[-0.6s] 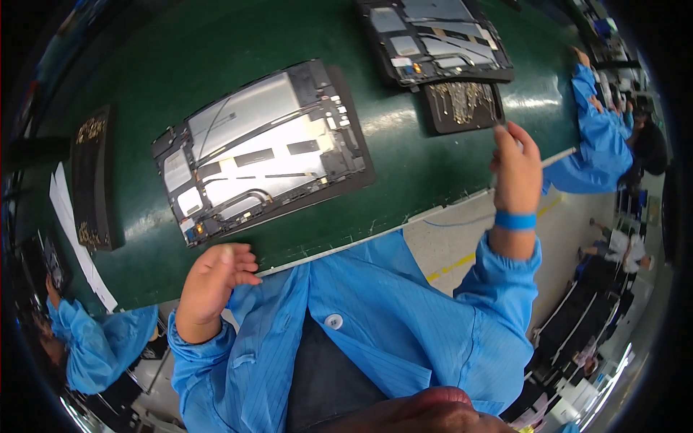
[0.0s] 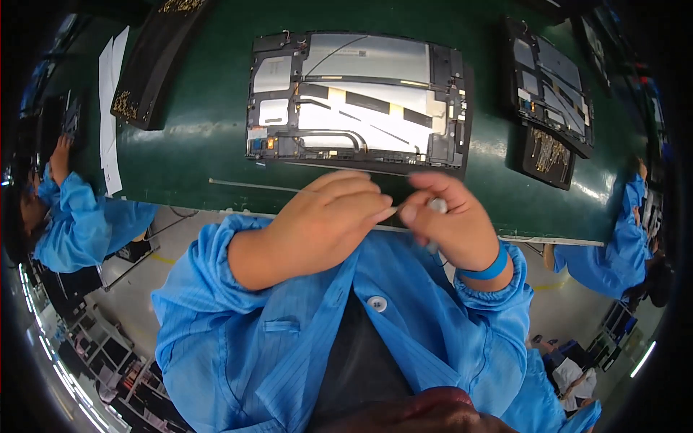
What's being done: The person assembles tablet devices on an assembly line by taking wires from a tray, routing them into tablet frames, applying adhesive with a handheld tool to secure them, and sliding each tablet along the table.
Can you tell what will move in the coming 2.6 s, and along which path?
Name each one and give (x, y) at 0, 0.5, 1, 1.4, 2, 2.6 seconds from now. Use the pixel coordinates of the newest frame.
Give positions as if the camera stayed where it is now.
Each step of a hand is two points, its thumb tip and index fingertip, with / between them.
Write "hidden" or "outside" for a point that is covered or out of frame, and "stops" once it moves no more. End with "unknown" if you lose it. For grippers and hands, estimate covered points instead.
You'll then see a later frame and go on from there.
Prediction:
open tablet frame on black foam pad: (357, 102) (357, 102) (357, 102) (357, 102) (361, 105) outside
thin gray wire with gold connectors: (298, 191) (316, 166) (318, 166) (320, 167) hidden hidden
white pen-shaped handheld tool: (436, 212) (461, 166) (446, 158) (442, 157) (474, 176) (551, 180)
left hand: (380, 211)/(389, 195) (384, 167)/(386, 156) (382, 164)/(388, 154) (380, 164)/(388, 154) (263, 114)/(257, 115) outside
right hand: (417, 213)/(408, 182) (510, 145)/(489, 121) (494, 144)/(476, 120) (484, 143)/(470, 121) (507, 140)/(490, 136) (579, 148)/(566, 145)

